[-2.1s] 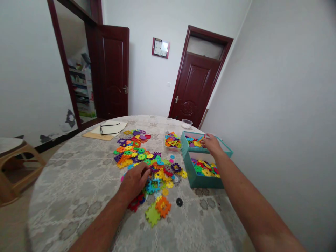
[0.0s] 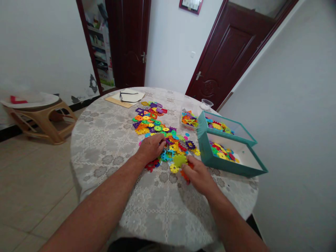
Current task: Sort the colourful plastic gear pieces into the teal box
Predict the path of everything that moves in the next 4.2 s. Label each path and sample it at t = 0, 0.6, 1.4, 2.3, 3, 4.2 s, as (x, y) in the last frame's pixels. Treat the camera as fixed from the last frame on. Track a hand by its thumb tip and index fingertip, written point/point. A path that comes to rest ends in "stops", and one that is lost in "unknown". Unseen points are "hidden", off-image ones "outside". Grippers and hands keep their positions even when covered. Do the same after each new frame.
lime green square piece: (180, 160) (222, 121) hidden hidden hidden hidden
left hand: (164, 143)/(164, 145) (164, 142)/(163, 144) (165, 144)/(165, 146) (169, 151)/(175, 139) (179, 160)/(181, 149) (173, 145)/(171, 147)
right hand: (183, 165)/(183, 168) (225, 121)/(227, 118) (182, 152)/(180, 143) (178, 152)/(177, 145) (179, 149)/(179, 147) (186, 143)/(180, 150)

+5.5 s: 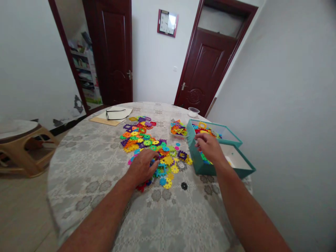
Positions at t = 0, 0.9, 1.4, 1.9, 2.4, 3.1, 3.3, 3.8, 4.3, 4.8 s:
bunch of yellow, purple and grey gears: hidden hidden hidden (158, 155) (159, 159) (161, 163) (158, 161) (160, 165) (160, 164) (165, 164)
left hand: (158, 161)/(159, 159) (159, 164)/(161, 161) (162, 165)/(163, 151) (158, 157)/(159, 151) (156, 161)/(159, 157) (160, 163)/(161, 163) (157, 163)/(159, 162) (160, 162)/(160, 163) (156, 168)/(162, 162) (166, 171)/(168, 164)
right hand: (198, 141)/(194, 138) (180, 159)/(179, 158) (172, 158)/(172, 159) (180, 164)/(179, 161) (181, 160)/(181, 163) (174, 161)/(168, 159) (177, 160)/(175, 153) (177, 157)/(175, 158) (161, 173)/(163, 156) (164, 170)/(164, 157)

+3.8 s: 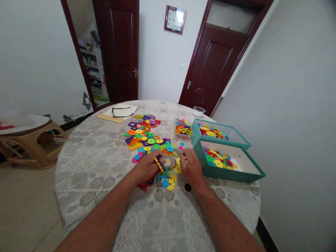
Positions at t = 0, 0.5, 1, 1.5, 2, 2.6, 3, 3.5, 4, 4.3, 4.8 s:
bunch of yellow, purple and grey gears: (163, 164) (164, 163) (169, 164) (206, 133) hidden hidden hidden hidden hidden hidden hidden
left hand: (164, 161)/(164, 162) (159, 167)/(165, 161) (170, 171)/(172, 164) (168, 163)/(167, 161) (164, 155)/(162, 156) (155, 148)/(154, 147) (152, 187)/(149, 163) (167, 175)/(165, 159) (160, 166)/(160, 155) (157, 167)/(158, 150) (150, 162)/(148, 145)
right hand: (182, 157)/(180, 157) (165, 173)/(167, 155) (168, 170)/(168, 156) (205, 136)/(205, 131) (196, 142)/(192, 137) (172, 168)/(169, 158) (180, 159)/(178, 161) (184, 157)/(180, 158) (181, 162)/(178, 163) (175, 170)/(174, 166) (175, 173)/(172, 164)

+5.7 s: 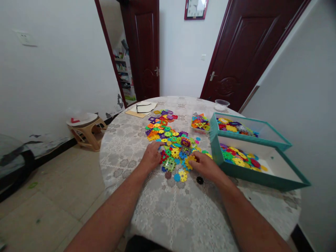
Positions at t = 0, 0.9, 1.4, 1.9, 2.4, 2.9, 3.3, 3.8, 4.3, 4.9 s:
bunch of orange and yellow gears: hidden (169, 159) (177, 159) (182, 160) (230, 128) hidden hidden hidden hidden hidden
lime green gear pieces: hidden hidden hidden hidden (171, 160) (171, 160) (171, 160) (190, 152) stops
red toothed piece: hidden hidden hidden hidden hidden hidden hidden (165, 153) (162, 151) (158, 149)
left hand: (158, 155)/(166, 146) (171, 154)/(172, 147) (175, 154)/(174, 150) (176, 158)/(177, 156) (171, 170)/(173, 161) (169, 166)/(174, 156) (169, 166)/(175, 149) (166, 156)/(169, 152) (162, 159)/(166, 156) (156, 151)/(160, 147)
right hand: (191, 162)/(191, 163) (191, 163)/(192, 159) (184, 160)/(182, 151) (183, 162)/(179, 155) (228, 128)/(230, 123) (238, 126)/(239, 122) (187, 156)/(182, 148) (191, 154)/(189, 150) (193, 153)/(192, 152) (191, 155)/(190, 154)

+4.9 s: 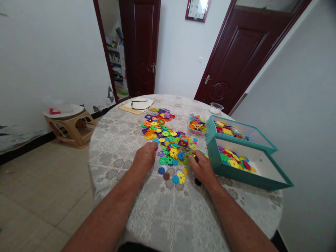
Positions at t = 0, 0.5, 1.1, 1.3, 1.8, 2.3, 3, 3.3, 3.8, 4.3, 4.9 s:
lime green gear pieces: (191, 156) (186, 155) (188, 157) (191, 156) (188, 162) (184, 160) (193, 157) (225, 134) hidden hidden hidden
red toothed piece: (156, 149) (160, 149) (166, 153) (166, 152) (176, 165) (176, 162) (172, 159) (172, 158) (174, 160) (189, 144) hidden
left hand: (154, 151)/(158, 147) (160, 149)/(164, 145) (169, 152)/(169, 148) (170, 151)/(169, 149) (177, 164)/(180, 157) (178, 159)/(174, 161) (176, 158)/(176, 161) (176, 157)/(174, 160) (176, 160)/(177, 151) (169, 151)/(171, 149) (168, 155)/(170, 153)
right hand: (190, 156)/(189, 155) (185, 157)/(185, 154) (185, 160)/(185, 155) (186, 161)/(187, 157) (191, 162)/(185, 159) (185, 160)/(182, 158) (190, 158)/(189, 156) (223, 135)/(222, 133) (203, 147)/(198, 140) (193, 145)/(189, 143) (188, 158)/(186, 153)

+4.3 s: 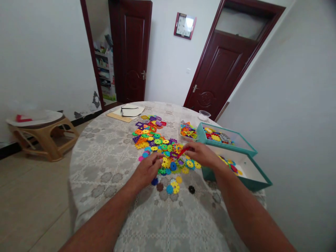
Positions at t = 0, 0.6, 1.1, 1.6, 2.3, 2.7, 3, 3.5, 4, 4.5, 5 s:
bunch of lime and purple gears: hidden hidden (179, 173) (177, 171) (169, 173) (170, 169) (168, 169) (154, 158) (160, 167) (164, 170) (165, 169)
yellow snowflake disc: hidden hidden hidden hidden hidden hidden hidden (166, 163) (172, 212) stops
left hand: (163, 161)/(165, 158) (161, 165)/(164, 162) (165, 172)/(168, 169) (165, 175)/(168, 171) (165, 173)/(168, 172) (165, 174)/(168, 169) (163, 173)/(167, 165) (152, 161)/(155, 155) (157, 168)/(162, 164) (159, 171)/(166, 165) (162, 170)/(168, 163)
right hand: (186, 152)/(182, 151) (182, 166)/(179, 161) (183, 176)/(182, 172) (182, 177)/(180, 176) (182, 167)/(173, 161) (181, 168)/(174, 166) (178, 173)/(174, 174) (171, 167)/(170, 159) (182, 164)/(180, 164) (174, 168)/(170, 166) (168, 176)/(163, 162)

